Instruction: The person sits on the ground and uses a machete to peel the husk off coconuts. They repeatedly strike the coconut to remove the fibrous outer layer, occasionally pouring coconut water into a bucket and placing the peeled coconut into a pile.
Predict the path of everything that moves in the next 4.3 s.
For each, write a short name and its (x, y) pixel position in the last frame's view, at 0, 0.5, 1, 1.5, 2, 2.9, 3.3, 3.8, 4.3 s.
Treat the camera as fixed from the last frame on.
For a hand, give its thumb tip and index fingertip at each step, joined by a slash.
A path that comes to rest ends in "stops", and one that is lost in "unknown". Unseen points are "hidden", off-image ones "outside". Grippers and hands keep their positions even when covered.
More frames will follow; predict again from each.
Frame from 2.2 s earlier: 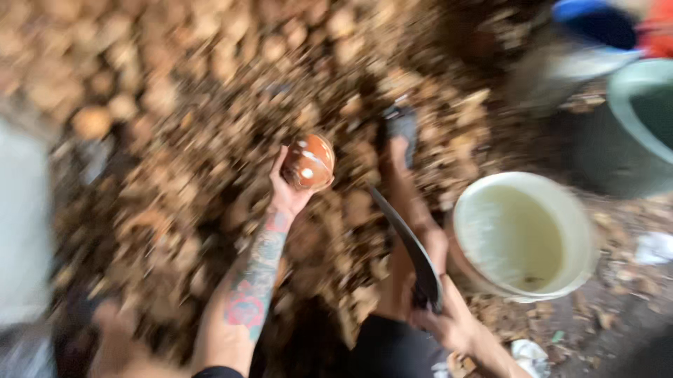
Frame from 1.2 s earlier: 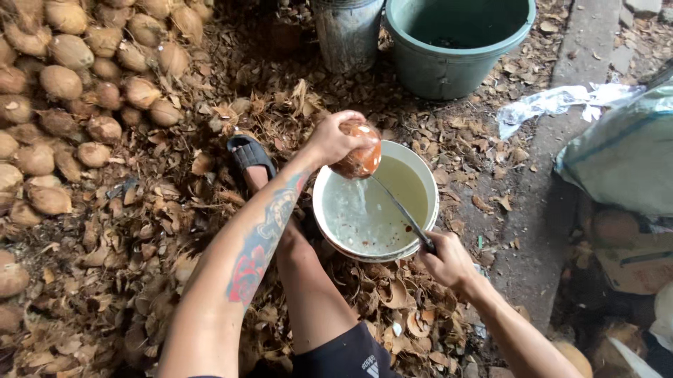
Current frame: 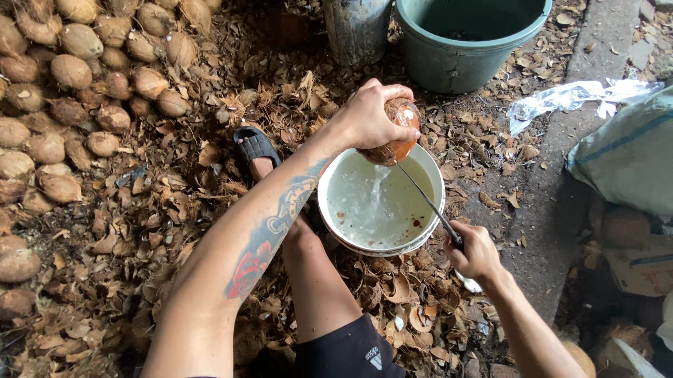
brown coconut with white spots: (388, 130) (398, 130) (400, 131) (402, 130) (408, 127) (389, 114) (239, 126) outside outside
machete with dark handle: (428, 202) (432, 201) (433, 202) (436, 201) (447, 199) (451, 183) (495, 180) (226, 345) outside
left hand: (416, 139)/(411, 105) (423, 140)/(425, 103) (424, 140)/(429, 104) (426, 141)/(432, 104) (433, 143)/(440, 97) (418, 115)/(405, 83) (208, 128)/(244, 116) outside outside
right hand: (450, 255)/(449, 254) (451, 255)/(452, 255) (453, 251)/(457, 251) (456, 251)/(459, 247) (466, 242)/(472, 242) (472, 239)/(473, 246) (495, 250)/(504, 262) outside outside

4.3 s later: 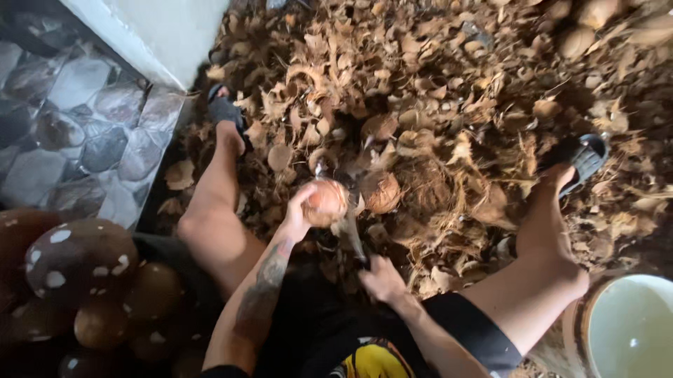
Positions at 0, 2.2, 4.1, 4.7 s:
machete with dark handle: (353, 233) (470, 341) (365, 247) (361, 244)
left hand: (312, 186)/(322, 188) (309, 192)/(330, 202) (312, 196)/(329, 198) (319, 200)/(329, 203)
right hand: (364, 283)/(371, 292) (420, 294)/(431, 322) (368, 285)/(370, 288) (368, 285)/(368, 291)

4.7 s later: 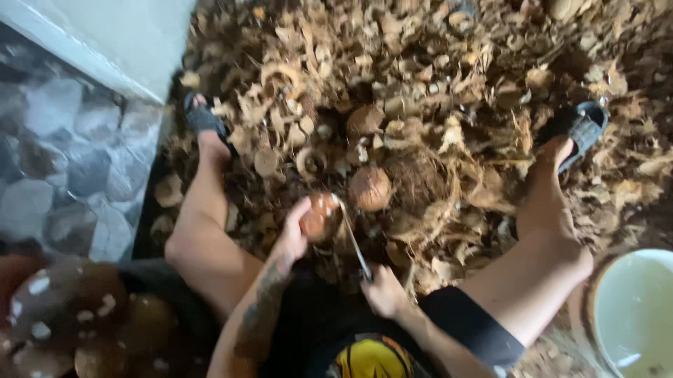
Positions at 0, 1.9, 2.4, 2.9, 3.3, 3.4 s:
machete with dark handle: (355, 245) (355, 232) (482, 330) (396, 247) (373, 246) (366, 239)
left hand: (307, 204)/(319, 205) (305, 199)/(317, 199) (301, 195)/(310, 201) (292, 192)/(310, 193) (303, 197)/(314, 205) (306, 195)/(317, 202)
right hand: (367, 286)/(367, 292) (373, 278)/(375, 275) (379, 296)/(385, 301) (377, 293)/(386, 300) (378, 289)/(383, 295) (381, 296)/(382, 286)

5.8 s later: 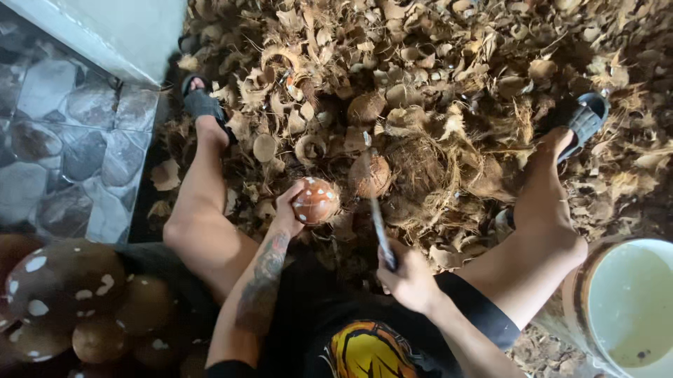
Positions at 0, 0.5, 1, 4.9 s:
machete with dark handle: (380, 223) (371, 228) (371, 240) (423, 281)
right hand: (386, 271)/(386, 265) (376, 277)/(377, 282) (367, 269)/(370, 284) (379, 279)/(382, 286)

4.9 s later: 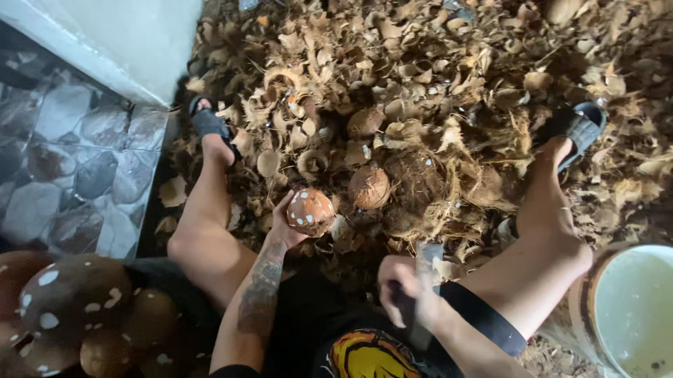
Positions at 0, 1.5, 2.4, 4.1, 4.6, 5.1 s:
brown coconut with white spots: (310, 212) (320, 213) (299, 196) (319, 217) (317, 208) (317, 209)
machete with dark handle: (426, 289) (342, 232) (351, 242) (370, 245) (353, 240) (397, 258)
left hand: (293, 194)/(314, 198) (314, 194)/(319, 198) (279, 189)/(295, 182) (300, 198)/(319, 202) (299, 191)/(312, 195) (316, 214)/(307, 197)
right hand: (382, 288)/(384, 295) (369, 277)/(374, 273) (366, 296)/(370, 295) (370, 283)/(382, 309) (361, 286)/(370, 292) (375, 284)/(375, 291)

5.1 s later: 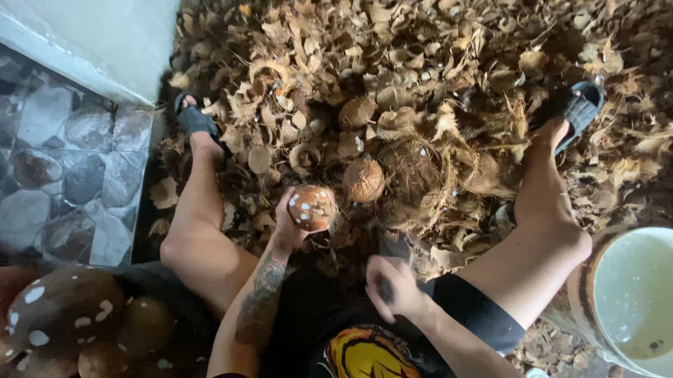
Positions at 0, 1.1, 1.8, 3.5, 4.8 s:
brown coconut with white spots: (311, 208) (308, 206) (313, 204) (312, 211) (313, 221)
machete with dark handle: (392, 257) (452, 294) (340, 238) (352, 233) (351, 247)
left hand: (310, 214)/(300, 196) (288, 193)/(305, 194) (297, 194)/(314, 194) (303, 194)/(314, 200) (301, 201)/(308, 197)
right hand: (372, 285)/(372, 292) (375, 289)/(374, 293) (356, 297)/(355, 294) (368, 277)/(363, 264) (366, 282)/(365, 281)

